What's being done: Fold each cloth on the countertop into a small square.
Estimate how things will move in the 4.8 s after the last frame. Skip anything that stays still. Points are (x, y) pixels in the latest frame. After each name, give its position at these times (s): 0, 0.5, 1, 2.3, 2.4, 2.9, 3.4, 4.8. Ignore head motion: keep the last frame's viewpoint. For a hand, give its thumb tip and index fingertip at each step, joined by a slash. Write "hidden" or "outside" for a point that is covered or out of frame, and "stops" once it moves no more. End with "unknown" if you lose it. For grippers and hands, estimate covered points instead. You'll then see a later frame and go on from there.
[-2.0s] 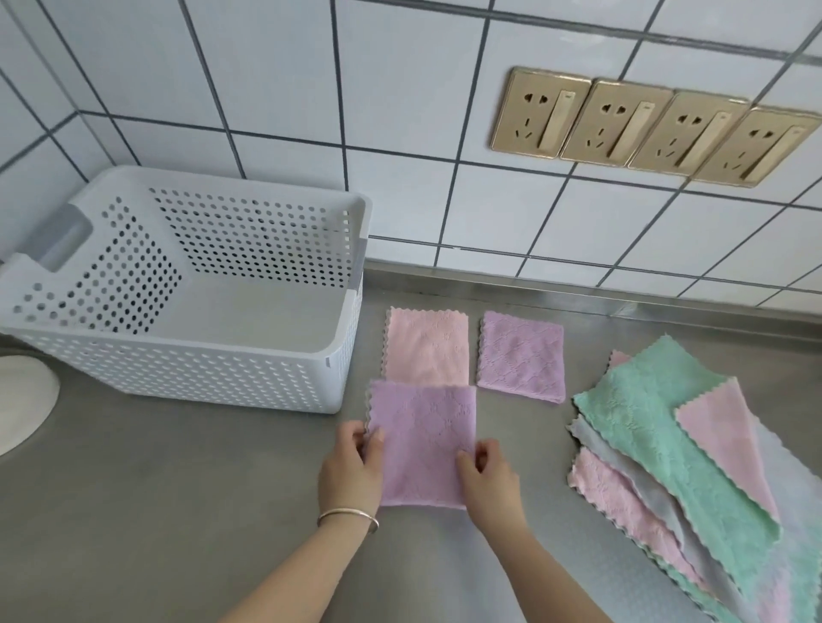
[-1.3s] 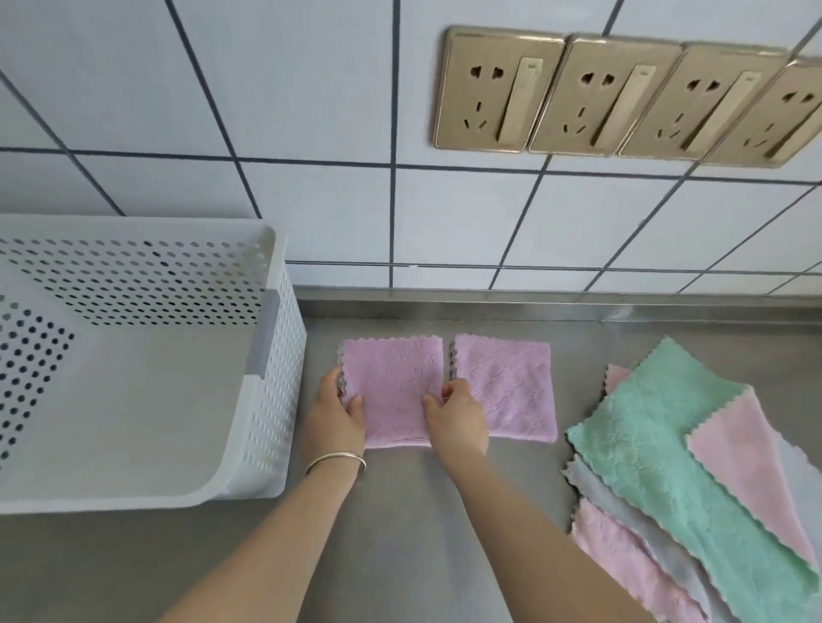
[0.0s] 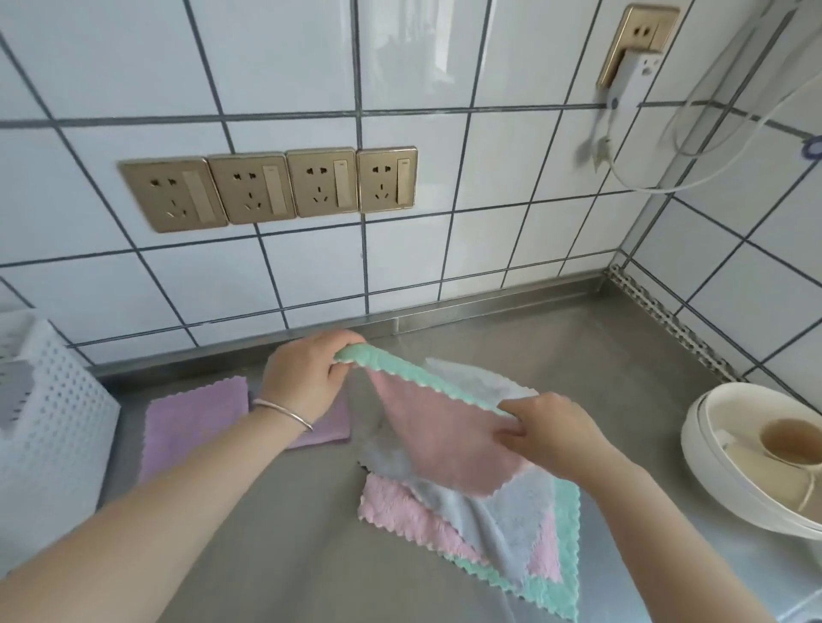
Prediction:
pink and green cloth: (439, 417) (235, 401) (192, 559) (246, 608) (246, 606) (238, 614) outside outside
left hand: (349, 354)/(361, 345) (40, 355)/(52, 339) outside (112, 594)/(112, 600) (112, 590)/(110, 604) outside/(246, 594) (251, 575)/(262, 553) (140, 604)/outside
right hand: (501, 420)/(520, 430) (348, 339)/(346, 339) (316, 588)/outside (332, 536)/(338, 553) (335, 534)/(337, 552) outside/(362, 611) outside outside

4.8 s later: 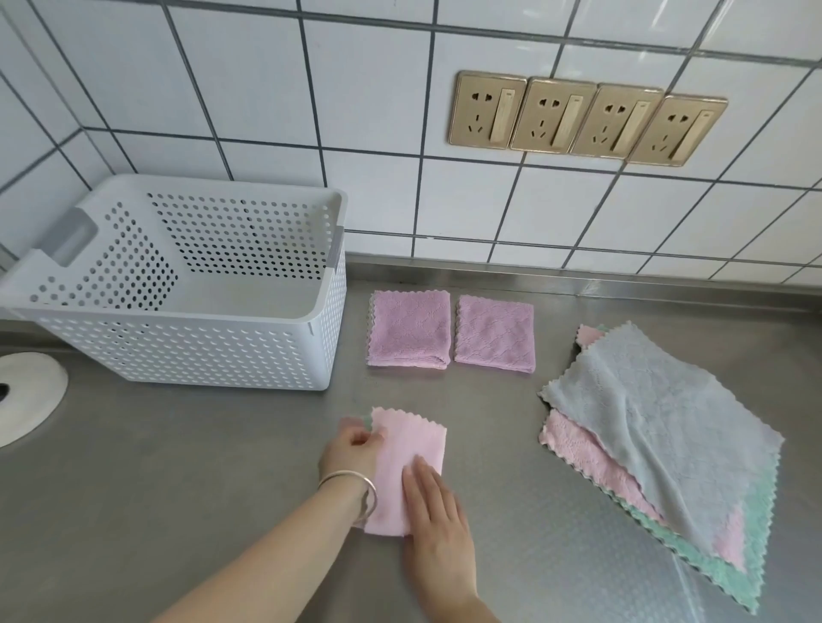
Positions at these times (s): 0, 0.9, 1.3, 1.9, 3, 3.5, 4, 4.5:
pink and green cloth: (402, 471) (377, 472) (382, 461) (498, 323) (499, 331) stops
purple and gray cloth: (664, 429) (664, 429) (664, 429) (664, 429) (666, 410) (673, 346) (491, 316) (445, 459)
left hand: (392, 435)/(382, 447) (334, 454)/(320, 453) (343, 453)/(340, 464) (465, 319)/(476, 307) (573, 411)/(602, 401) (608, 282)/(635, 284) (395, 226)/(403, 253) (343, 500)/(363, 497)
right hand: (418, 528)/(404, 470) (421, 499)/(410, 464) (422, 452)/(423, 454) (531, 324)/(533, 328) (661, 432)/(646, 434) outside (642, 255)/(645, 285) (562, 514)/(534, 498)

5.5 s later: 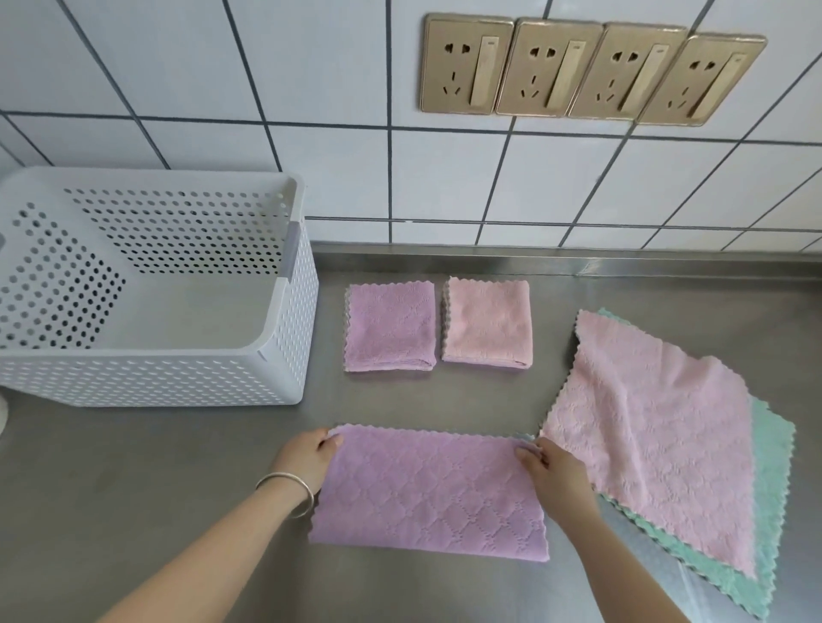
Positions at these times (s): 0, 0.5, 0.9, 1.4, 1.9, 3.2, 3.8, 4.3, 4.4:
purple and gray cloth: (430, 492) (430, 488) (424, 484) (414, 493) (390, 477) (375, 482) (415, 404) (392, 322) (391, 324)
left hand: (333, 432)/(334, 439) (345, 429)/(326, 422) (443, 537)/(448, 485) (504, 451)/(499, 487) (366, 434)/(359, 465) (345, 477)/(324, 480) (378, 395)/(363, 390) (357, 317)/(338, 309) (356, 323)/(336, 316)
right hand: (523, 449)/(536, 472) (523, 445)/(540, 452) (523, 526)/(533, 530) (483, 512)/(489, 501) (404, 557)/(423, 451) (415, 486)/(437, 478) (453, 415)/(469, 424) (422, 327)/(439, 330) (421, 331)/(438, 333)

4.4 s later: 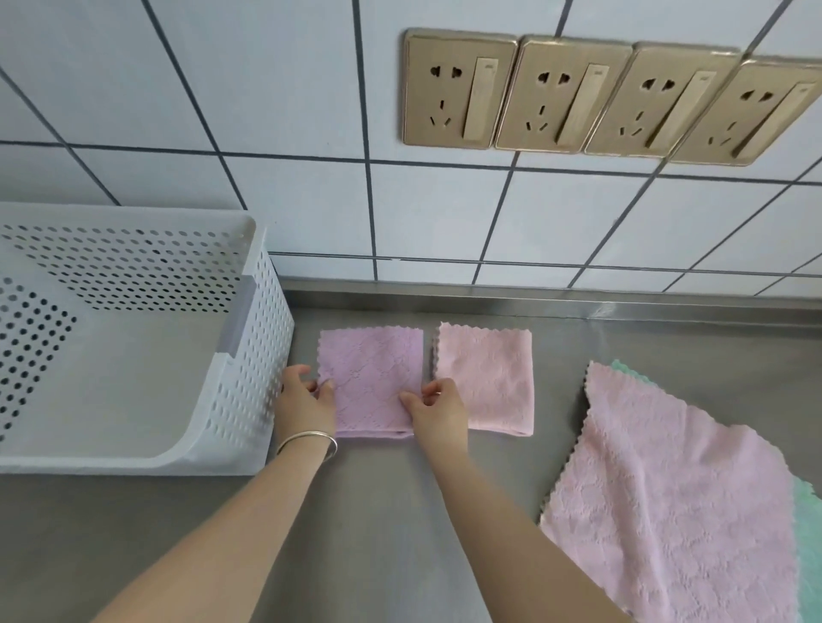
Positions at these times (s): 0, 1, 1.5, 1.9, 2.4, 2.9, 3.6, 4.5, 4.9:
pink and green cloth: (674, 504) (659, 505) (674, 499) (674, 416) (495, 356) (417, 588) (425, 603) (422, 586) (416, 579)
left hand: (330, 378)/(308, 368) (543, 581)/(559, 562) (604, 510)/(606, 516) (627, 350)/(610, 343) (256, 319)/(294, 327) outside (296, 577)/(307, 590) (303, 530)/(295, 533) outside/(411, 574)
right hand: (405, 389)/(425, 391) (624, 585)/(613, 591) (664, 604)/(663, 590) outside (790, 405)/(754, 440) outside (543, 621)/outside (525, 559)/(538, 571) outside

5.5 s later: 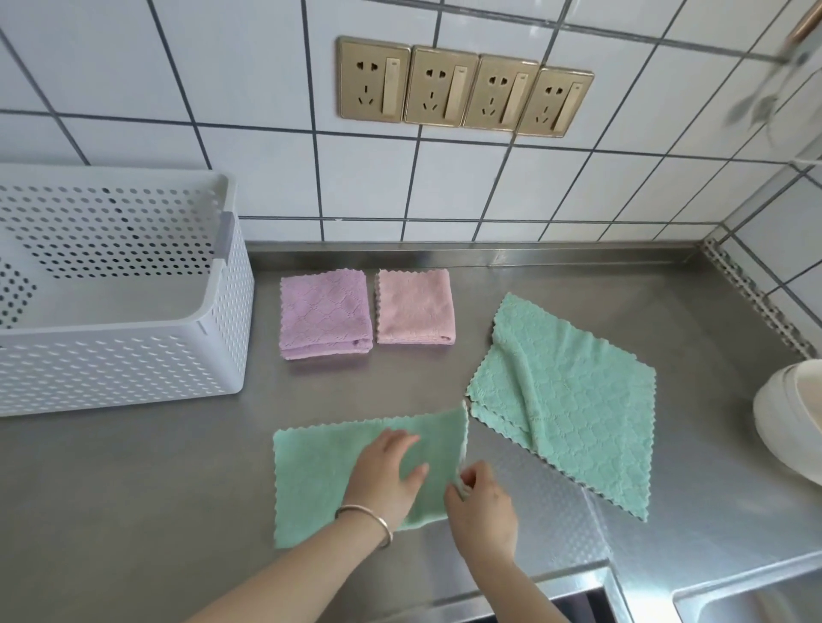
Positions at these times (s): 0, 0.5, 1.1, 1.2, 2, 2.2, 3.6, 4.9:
pink and green cloth: (369, 473) (348, 478) (345, 481) (340, 483) (313, 483) (314, 484) (418, 296) (418, 306)
left hand: (426, 457)/(418, 426) (397, 442)/(405, 442) (341, 445)/(334, 462) (326, 452)/(321, 466) (261, 461)/(255, 462) (263, 464)/(253, 461) (398, 301)/(390, 274) (466, 422)/(479, 404)
right hand: (457, 485)/(463, 483) (391, 517)/(409, 489) (372, 549)/(365, 460) (376, 542)/(359, 456) (354, 527)/(329, 489) (351, 553)/(329, 467) (447, 300)/(456, 295) (494, 432)/(505, 414)

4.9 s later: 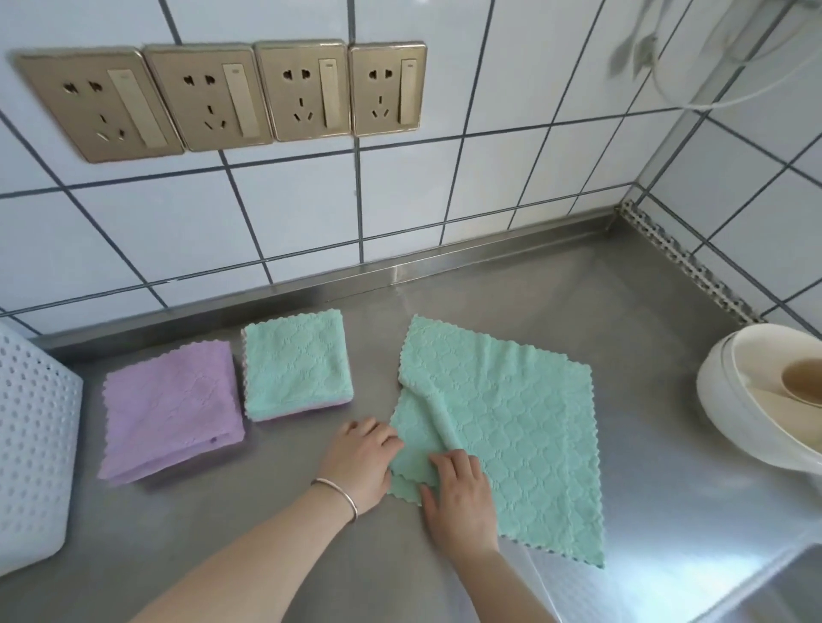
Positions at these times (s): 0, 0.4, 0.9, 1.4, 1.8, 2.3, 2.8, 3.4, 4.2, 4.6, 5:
pink and green cloth: (501, 430) (503, 429) (509, 428) (496, 324) (340, 376) (206, 599) outside (269, 582) (269, 573) stops
left hand: (380, 500)/(394, 471) (395, 501)/(401, 478) (451, 413)/(440, 426) (399, 245)/(393, 252) (39, 290)/(29, 354) outside outside (94, 610)/(108, 611) (87, 596)/(95, 598) (123, 606)/(82, 592) (244, 597)/(230, 552)
right hand: (417, 500)/(427, 474) (446, 462)/(444, 482) (455, 440)/(469, 466) (642, 358)/(633, 345) (491, 290)/(486, 300) outside outside (333, 505)/(340, 522) (328, 479)/(348, 493) (345, 472)/(356, 472) (334, 538)/(353, 540)

